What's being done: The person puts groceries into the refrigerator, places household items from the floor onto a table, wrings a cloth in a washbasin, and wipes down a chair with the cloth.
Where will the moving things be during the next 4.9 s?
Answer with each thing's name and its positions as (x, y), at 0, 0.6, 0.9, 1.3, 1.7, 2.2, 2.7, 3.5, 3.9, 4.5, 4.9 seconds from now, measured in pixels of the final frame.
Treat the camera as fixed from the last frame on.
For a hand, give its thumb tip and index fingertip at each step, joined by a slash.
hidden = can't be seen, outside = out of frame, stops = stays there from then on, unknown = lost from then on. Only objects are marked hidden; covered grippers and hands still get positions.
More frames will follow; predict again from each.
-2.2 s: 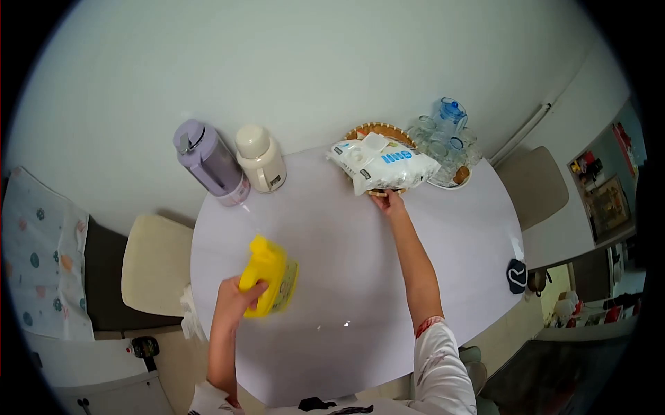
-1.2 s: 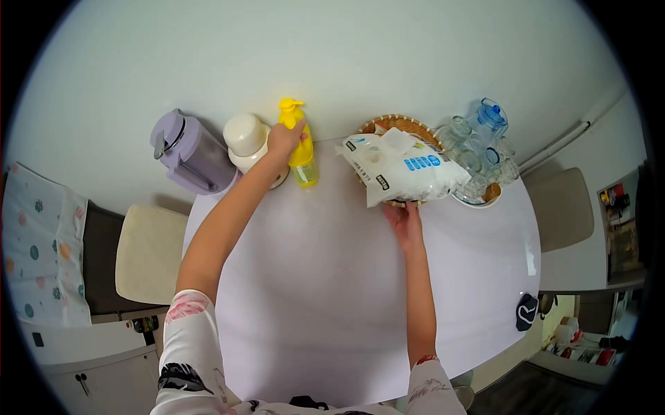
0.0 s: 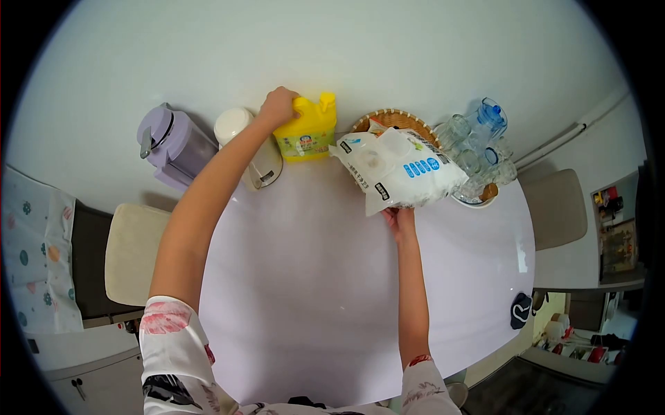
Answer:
left hand: (296, 116)/(298, 99) (285, 116)/(292, 91) (306, 145)/(316, 121) (328, 357)/(329, 353) (316, 399)/(317, 396) outside outside (431, 411)/(424, 412) (437, 391)/(436, 392) (464, 369)/(466, 370) (518, 351)/(518, 350)
right hand: (403, 192)/(395, 189) (397, 196)/(389, 195) (397, 197)/(389, 193) (376, 289)/(378, 275) (330, 392)/(325, 385) outside outside outside (442, 405)/(437, 401) (475, 368)/(470, 365) (507, 355)/(500, 355)

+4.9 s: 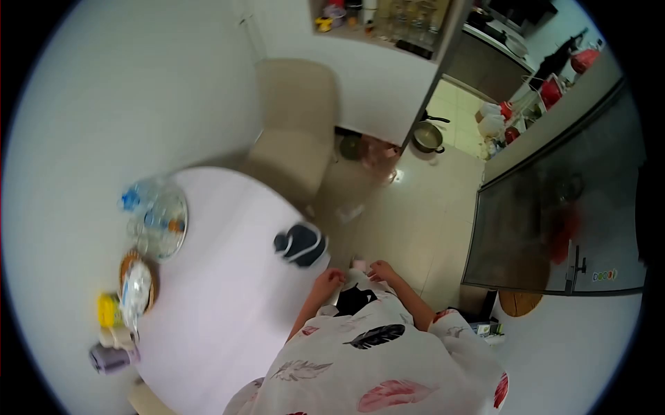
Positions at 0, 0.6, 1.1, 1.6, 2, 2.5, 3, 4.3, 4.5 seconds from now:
clear plastic bowl: hidden hidden hidden (456, 14) (456, 14) (456, 14) (453, 18) (462, 30) (471, 41)
grey-green spatula: hidden hidden hidden hidden (452, 12) (452, 12) (452, 14) (466, 25) (477, 36)
left hand: (338, 277)/(342, 273) (413, 175)/(414, 168) (470, 120)/(473, 117) (488, 87)/(490, 85) (470, 69)/(470, 69) (460, 43)/(460, 44) (449, 33)/(448, 34) (467, 32)/(467, 34) (478, 43)/(482, 47)
right hand: (370, 263)/(370, 266) (445, 179)/(440, 182) (488, 126)/(483, 127) (508, 84)/(504, 86) (486, 59)/(483, 62) (464, 24)/(462, 28) (453, 17)/(451, 23) (465, 28)/(464, 30) (471, 36)/(470, 38)

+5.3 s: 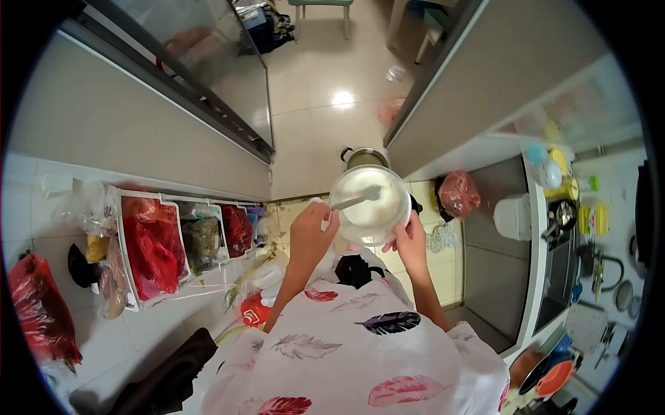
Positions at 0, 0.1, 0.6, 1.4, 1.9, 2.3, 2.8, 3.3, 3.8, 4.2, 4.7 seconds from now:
clear plastic bowl: (370, 204) (363, 190) (325, 75) (341, 4) outside outside outside outside outside outside outside
grey-green spatula: (357, 199) (350, 181) (302, 42) outside outside outside outside outside outside outside outside
left hand: (334, 212)/(325, 217) (328, 194)/(318, 201) (293, 56)/(277, 63) outside outside outside outside outside outside stops
right hand: (395, 224)/(396, 224) (391, 207)/(389, 203) (346, 80)/(346, 78) (355, 6)/(357, 9) outside outside outside outside outside outside outside

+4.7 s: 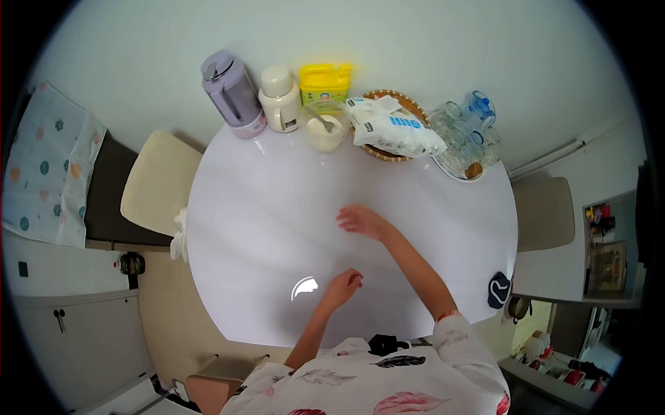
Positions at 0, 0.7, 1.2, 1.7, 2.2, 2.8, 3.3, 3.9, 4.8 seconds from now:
white spray bottle with squeegee head: (389, 409) (389, 409) (389, 409) (389, 409) (389, 409) (389, 409) (389, 408) outside (336, 374)
left hand: (358, 279)/(358, 277) (363, 321)/(367, 313) (331, 365)/(340, 363) (293, 401)/(295, 403) outside outside outside outside/(363, 412) (345, 377)/(334, 361)
right hand: (348, 208)/(342, 212) (368, 309)/(357, 314) (336, 380)/(332, 371) (286, 408)/(287, 406) outside outside (385, 406)/(385, 408) outside (360, 393)/(367, 385)

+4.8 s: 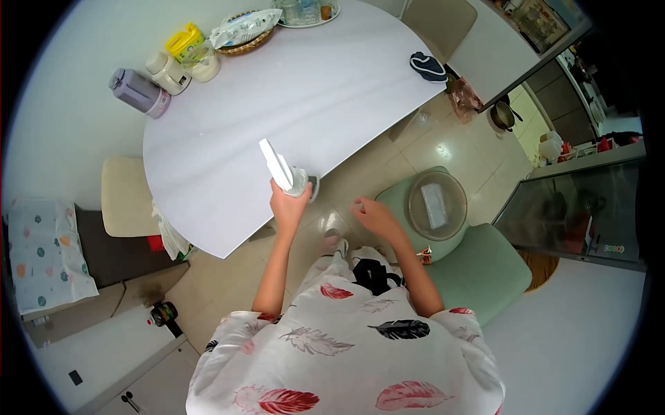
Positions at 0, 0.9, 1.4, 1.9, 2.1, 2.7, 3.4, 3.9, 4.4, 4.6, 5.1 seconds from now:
white spray bottle with squeegee head: (290, 176) (282, 154) stops
dark cloth with white trim: (428, 67) (428, 67) (409, 75) (333, 170) (353, 202) (407, 232) (426, 212) stops
small orange packet: (424, 255) (424, 255) (424, 255) (424, 255) (424, 255) (424, 255) (424, 255) (426, 255) (426, 237) (418, 217) (385, 172)
left hand: (310, 184)/(286, 173) (294, 178)/(272, 175) (329, 219)/(320, 217) (310, 234)/(308, 229) (318, 231)/(319, 228) (393, 232)/(394, 226) (415, 214)/(420, 207) (422, 211)/(425, 209) (413, 213)/(414, 212) (406, 207)/(412, 205) (381, 180)/(387, 172)
right hand: (354, 207)/(360, 199) (413, 102)/(427, 87) (400, 81)/(406, 68) (336, 183)/(336, 166) (357, 204)/(358, 195) (419, 232)/(416, 231) (420, 218)/(430, 207) (427, 256)/(428, 259) (423, 243)/(425, 246) (414, 223)/(418, 226) (385, 177)/(390, 177)

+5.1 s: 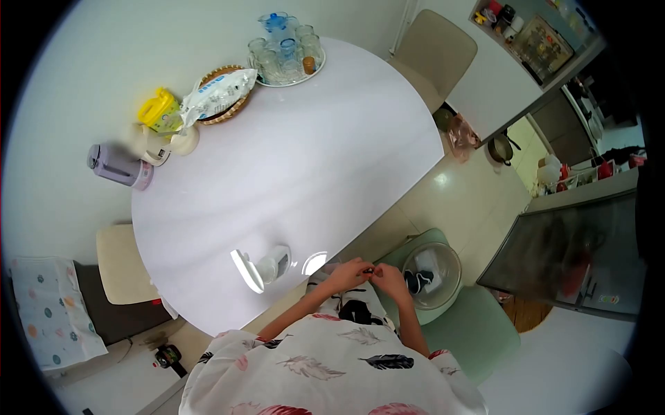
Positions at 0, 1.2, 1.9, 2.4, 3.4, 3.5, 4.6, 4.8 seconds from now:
white printed plastic bag: (217, 95) (217, 95) (217, 95) (217, 95) (203, 85) (202, 79) (212, 81) (212, 81)
small orange packet: (371, 271) (295, 191) (217, 104) (216, 111) (226, 116) stops
left hand: (367, 279)/(373, 270) (331, 263)/(329, 260) (333, 209)/(331, 205) (333, 210)/(331, 205) (331, 220)/(331, 214) stops
right hand: (371, 276)/(377, 274) (295, 182)/(305, 181) (211, 92)/(215, 93) (220, 105)/(223, 107) (215, 76)/(213, 69) (214, 67)/(215, 62) (231, 106)/(223, 102) (234, 118)/(227, 111)

